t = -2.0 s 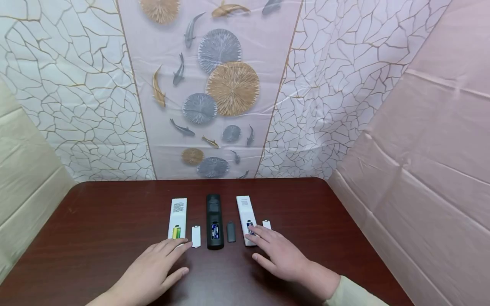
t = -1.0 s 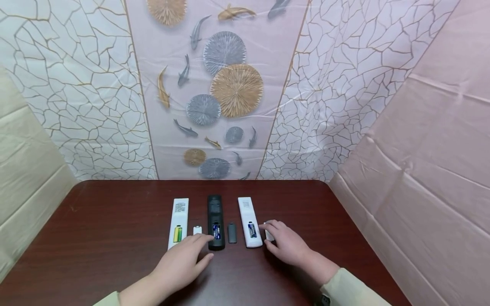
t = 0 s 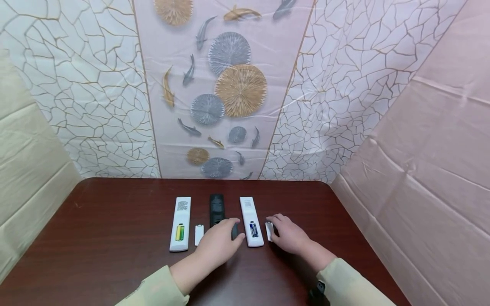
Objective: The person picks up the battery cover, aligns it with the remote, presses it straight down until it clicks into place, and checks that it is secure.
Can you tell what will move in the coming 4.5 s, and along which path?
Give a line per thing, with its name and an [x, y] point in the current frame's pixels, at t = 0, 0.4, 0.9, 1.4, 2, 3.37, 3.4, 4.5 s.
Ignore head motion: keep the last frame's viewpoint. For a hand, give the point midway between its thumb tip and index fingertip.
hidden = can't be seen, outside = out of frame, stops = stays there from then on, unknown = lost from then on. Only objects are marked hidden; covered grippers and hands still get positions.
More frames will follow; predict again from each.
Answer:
left hand: [247, 227] [254, 222] [260, 218] [262, 217] [259, 217] [260, 214] [260, 213] [252, 206]

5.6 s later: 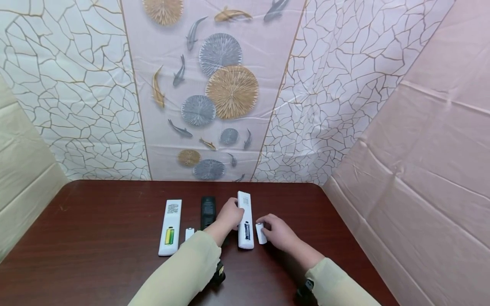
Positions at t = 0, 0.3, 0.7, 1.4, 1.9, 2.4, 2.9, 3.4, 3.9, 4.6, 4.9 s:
white battery cover: [261, 233] [260, 231] [262, 231] [257, 227] [254, 226] [245, 230] stops
left hand: [245, 204] [243, 199] [241, 198] [235, 199] [234, 200] [235, 202] [236, 202] stops
right hand: [264, 225] [264, 222] [265, 220] [262, 218] [258, 216] [251, 218] stops

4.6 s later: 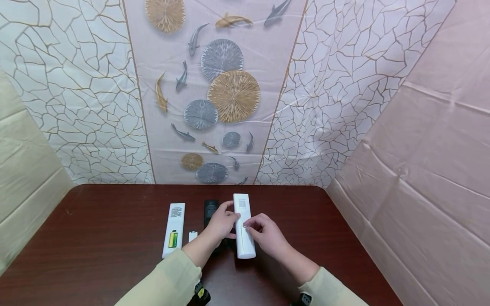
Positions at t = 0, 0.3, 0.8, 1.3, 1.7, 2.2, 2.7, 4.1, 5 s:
right hand: [250, 226] [252, 224] [257, 215] [256, 216] [256, 216] [255, 217] [256, 217] [272, 226] [276, 228]

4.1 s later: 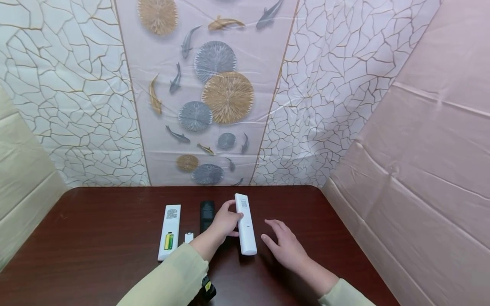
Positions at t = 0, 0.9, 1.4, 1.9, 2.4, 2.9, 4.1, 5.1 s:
black remote control: [207, 216] [207, 216] [207, 216] [207, 216] [207, 216] [207, 216] [207, 216] [205, 232]
left hand: [244, 205] [245, 208] [245, 210] [246, 212] [246, 213] [246, 210] [208, 221] [213, 215]
right hand: [268, 226] [271, 228] [271, 228] [271, 229] [271, 230] [268, 229] [248, 231] [231, 234]

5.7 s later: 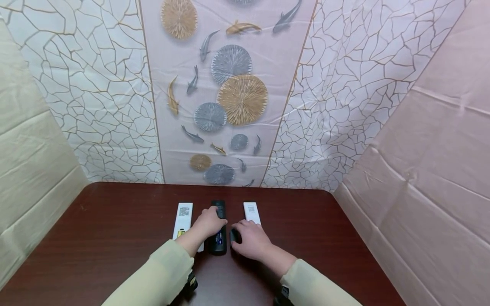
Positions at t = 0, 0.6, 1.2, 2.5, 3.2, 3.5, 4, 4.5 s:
left hand: [226, 213] [225, 216] [224, 213] [224, 208] [221, 210] [221, 209] [223, 208] [223, 203]
right hand: [237, 232] [236, 234] [236, 233] [234, 232] [235, 230] [236, 229] [239, 227] [243, 223]

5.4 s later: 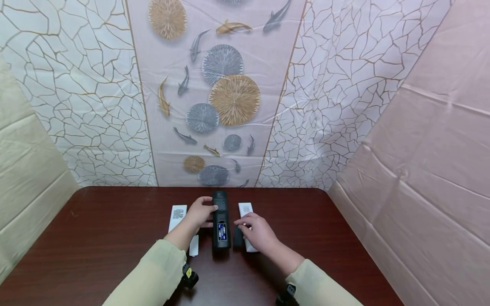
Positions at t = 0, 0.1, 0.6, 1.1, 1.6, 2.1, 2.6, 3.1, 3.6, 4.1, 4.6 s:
black battery cover: [238, 235] [238, 236] [238, 227] [229, 229] [226, 232] stops
right hand: [242, 224] [242, 222] [241, 217] [233, 218] [231, 219] [228, 222] [228, 223] [229, 223] [229, 224] [229, 224] [234, 214]

